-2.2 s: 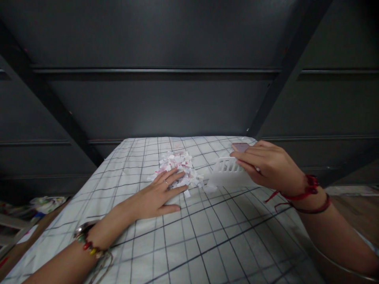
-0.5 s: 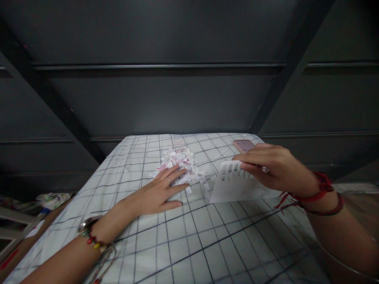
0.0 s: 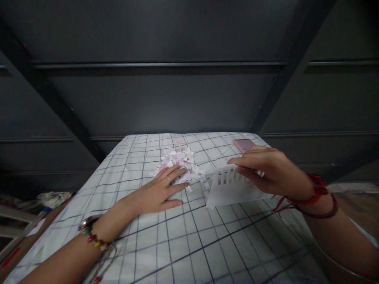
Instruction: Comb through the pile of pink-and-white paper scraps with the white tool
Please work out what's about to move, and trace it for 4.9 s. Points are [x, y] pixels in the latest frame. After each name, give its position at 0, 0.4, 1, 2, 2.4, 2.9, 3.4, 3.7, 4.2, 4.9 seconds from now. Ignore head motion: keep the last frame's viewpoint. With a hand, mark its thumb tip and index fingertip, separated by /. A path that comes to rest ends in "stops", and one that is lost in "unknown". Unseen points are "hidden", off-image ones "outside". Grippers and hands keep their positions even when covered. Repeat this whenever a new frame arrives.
white plastic slotted scraper: [232, 187] [234, 187] [239, 182] [247, 183] [237, 183] [238, 190] [237, 181] [232, 187] [227, 202] [220, 264]
right hand: [240, 168]/[234, 172] [241, 168]/[235, 172] [243, 164]/[241, 167] [249, 163]/[248, 168] [241, 166]/[239, 171] [245, 170]/[239, 172] [246, 165]/[238, 166] [237, 171]/[233, 174] [236, 183]/[228, 178] [254, 264]/[235, 239]

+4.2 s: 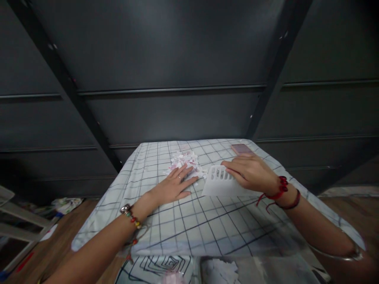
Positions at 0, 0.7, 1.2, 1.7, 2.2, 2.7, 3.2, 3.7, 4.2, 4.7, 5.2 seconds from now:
white plastic slotted scraper: [223, 181] [217, 208] [172, 255] [217, 185] [218, 157] [219, 161] [219, 162] [221, 161] [217, 165] [214, 170] [219, 172]
left hand: [191, 194]/[198, 178] [133, 233]/[145, 209] [132, 235]/[143, 210] [136, 233]/[147, 209] [193, 208]/[202, 195] [195, 202]/[204, 192] [194, 199]/[202, 191] [192, 195]/[201, 188] stops
right hand: [227, 168]/[223, 167] [234, 201]/[226, 196] [188, 247]/[185, 243] [222, 175]/[220, 172] [227, 149]/[222, 150] [227, 152]/[223, 152] [227, 154]/[223, 153] [230, 154]/[225, 153] [229, 157]/[222, 157] [226, 161]/[219, 161] [230, 162]/[221, 163]

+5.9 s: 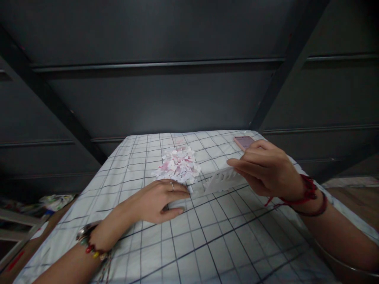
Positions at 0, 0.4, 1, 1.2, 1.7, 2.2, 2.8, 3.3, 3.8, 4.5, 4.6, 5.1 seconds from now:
white plastic slotted scraper: [224, 180] [224, 172] [228, 175] [231, 172] [228, 175] [229, 172] [227, 176] [226, 175] [226, 175] [228, 177] [228, 176] [228, 194]
left hand: [184, 212]/[194, 201] [184, 212]/[194, 201] [184, 211]/[194, 201] [183, 211]/[194, 201] [183, 211]/[194, 202] [182, 211]/[194, 201] [182, 211]/[194, 201] [182, 211]/[194, 201] [181, 212]/[193, 201] [182, 212]/[194, 203] [181, 214]/[194, 206] [171, 237]/[186, 219]
right hand: [239, 167]/[228, 167] [241, 161]/[232, 161] [243, 161]/[234, 162] [247, 159]/[239, 159] [243, 162]/[233, 163] [245, 161]/[235, 162] [242, 164]/[232, 164] [240, 163]/[233, 165] [241, 164]/[233, 165] [241, 164]/[234, 164] [242, 163]/[234, 161] [247, 182]/[238, 178]

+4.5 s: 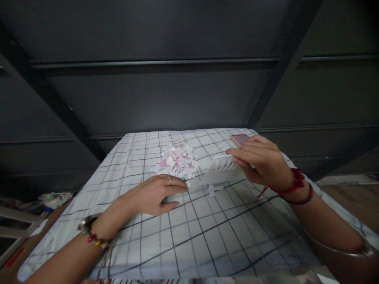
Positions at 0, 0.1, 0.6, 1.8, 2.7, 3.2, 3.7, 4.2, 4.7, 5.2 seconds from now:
white plastic slotted scraper: [222, 170] [222, 169] [222, 186] [215, 279] hidden [220, 180] [209, 168] [205, 166] [204, 170] [206, 174]
left hand: [179, 204]/[191, 196] [178, 206]/[191, 198] [169, 227]/[183, 210] [131, 274]/[150, 237] [130, 272]/[149, 237] [160, 232]/[171, 214] [176, 195]/[181, 191] [174, 191]/[179, 190] [174, 189]/[181, 188] [176, 201]/[184, 191]
right hand: [234, 159]/[228, 159] [235, 157]/[228, 156] [238, 174]/[231, 171] [251, 277]/[229, 248] unknown

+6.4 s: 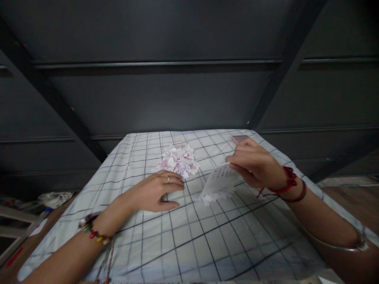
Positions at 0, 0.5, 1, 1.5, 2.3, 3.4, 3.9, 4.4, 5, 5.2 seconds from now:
white plastic slotted scraper: [220, 179] [219, 183] [220, 176] [239, 182] [216, 238] [233, 255] outside [226, 232] outside outside
small clump of white paper scraps: [216, 196] [214, 203] [220, 208] [220, 208] [210, 236] [224, 255] hidden hidden hidden hidden
left hand: [180, 206]/[187, 193] [180, 206]/[187, 193] [180, 213]/[189, 197] [182, 247]/[198, 209] [164, 283]/[183, 225] outside/[188, 225] outside/[188, 228] outside/[188, 232] [170, 283]/[187, 231] outside/[189, 232]
right hand: [232, 164]/[233, 170] [231, 168]/[227, 172] [237, 163]/[233, 167] [267, 185]/[259, 187] [246, 236]/[237, 234] [276, 248]/[257, 244] unknown

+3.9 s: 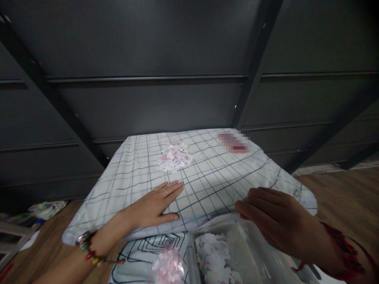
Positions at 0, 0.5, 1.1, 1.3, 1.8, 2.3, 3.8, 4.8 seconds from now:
white plastic slotted scraper: [231, 217] [209, 182] [225, 217] [219, 206] [219, 186] [205, 162] [186, 159] [178, 158]
left hand: [178, 220]/[187, 190] [178, 222]/[187, 192] [178, 221]/[187, 192] [178, 221]/[188, 192] [178, 213]/[187, 191] [177, 206]/[184, 184] unknown
right hand: [245, 211]/[236, 214] [226, 172]/[221, 178] [249, 200]/[243, 206] [240, 197]/[232, 196] [233, 175]/[233, 180] [213, 156]/[211, 158] [193, 150]/[188, 150] [193, 149]/[186, 149]

